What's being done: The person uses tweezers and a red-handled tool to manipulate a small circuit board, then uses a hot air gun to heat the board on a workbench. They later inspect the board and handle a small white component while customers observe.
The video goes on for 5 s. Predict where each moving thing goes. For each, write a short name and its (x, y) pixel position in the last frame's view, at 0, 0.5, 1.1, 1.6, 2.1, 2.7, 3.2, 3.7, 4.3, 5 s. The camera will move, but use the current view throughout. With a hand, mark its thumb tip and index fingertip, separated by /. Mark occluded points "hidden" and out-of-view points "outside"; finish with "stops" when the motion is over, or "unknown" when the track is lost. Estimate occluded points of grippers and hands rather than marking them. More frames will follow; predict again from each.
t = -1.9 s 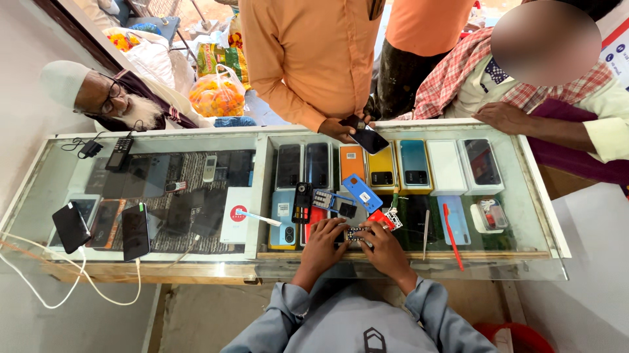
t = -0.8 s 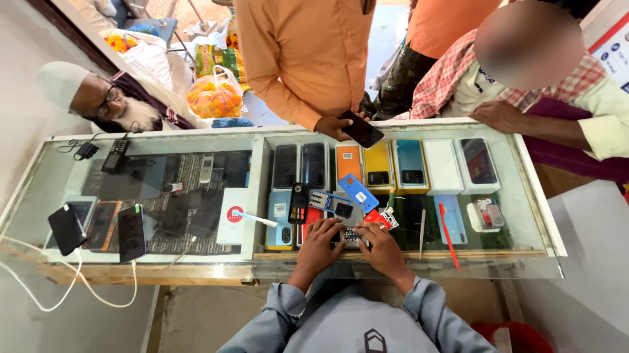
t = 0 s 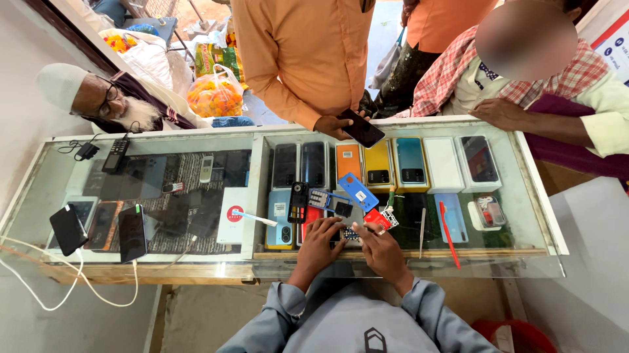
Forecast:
right hand: (363, 239)/(354, 224) (363, 240)/(355, 229) (356, 245)/(351, 231) (353, 245)/(350, 232) (359, 237)/(361, 232) (350, 247)/(349, 232) (351, 246)/(351, 230) (352, 247)/(352, 237) (354, 242)/(353, 229) (357, 242)/(355, 233)

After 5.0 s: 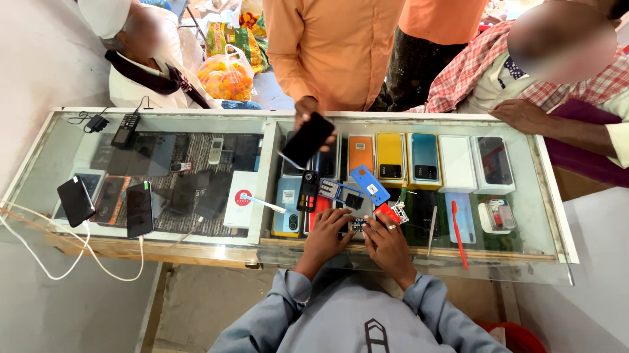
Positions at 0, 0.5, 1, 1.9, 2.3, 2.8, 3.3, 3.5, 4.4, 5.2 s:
right hand: (365, 235)/(364, 226) (366, 235)/(365, 224) (371, 231)/(370, 224) (365, 233)/(368, 225) (364, 232)/(368, 229) (365, 233)/(367, 230) (366, 232)/(369, 221) (367, 230)/(370, 219) (363, 231)/(368, 211) (363, 222)/(373, 202)

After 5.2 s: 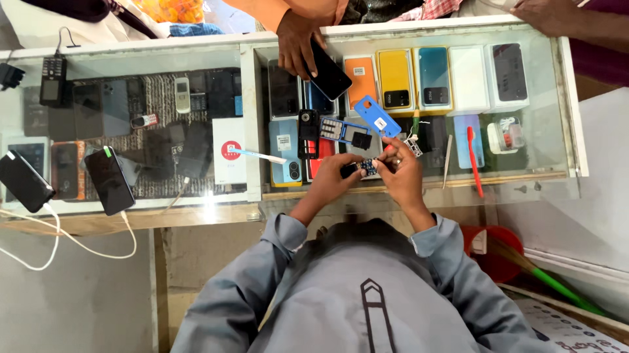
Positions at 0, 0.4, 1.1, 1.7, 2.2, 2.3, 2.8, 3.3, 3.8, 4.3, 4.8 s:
small phone circuit board with screen: (362, 169) (365, 166) (427, 149) (426, 172) (415, 165) (411, 162) (416, 171) (418, 170) (411, 169) (409, 154) (405, 158)
left hand: (364, 173)/(362, 161) (359, 164)/(360, 161) (411, 164)/(410, 158) (396, 175)/(397, 165) (383, 167)/(381, 144) (395, 169)/(391, 150) (404, 176)/(403, 170) (408, 175)/(408, 170) (400, 174)/(401, 167) (414, 175)/(396, 134) (408, 176)/(397, 135)
right hand: (374, 161)/(383, 139) (374, 155)/(378, 129) (440, 157)/(441, 144) (438, 179)/(446, 166) (427, 172)/(430, 162) (422, 174)/(425, 163) (439, 163)/(436, 157) (447, 159)/(439, 154) (434, 175)/(433, 161) (415, 164)/(429, 159) (409, 175)/(423, 167)

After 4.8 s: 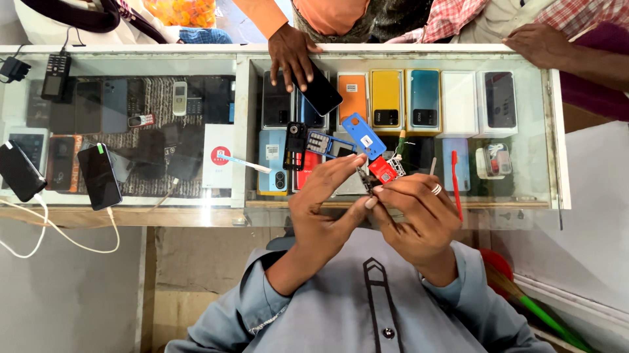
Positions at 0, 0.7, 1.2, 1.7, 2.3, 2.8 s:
small phone circuit board with screen: (368, 180) (326, 171) (324, 162) (331, 157) (350, 155) (344, 138)
red phone battery: (382, 170) (382, 172) (388, 169) (424, 168) (384, 174) (362, 166)
left hand: (370, 198)/(359, 159) (310, 177)/(333, 145) (305, 169)/(336, 139) (313, 171)/(344, 135) (328, 164)/(360, 135) (320, 144)/(362, 127)
right hand: (372, 197)/(383, 192) (376, 180)/(388, 163) (380, 170)/(386, 163) (421, 169)/(427, 158) (376, 175)/(382, 169) (364, 185)/(349, 166)

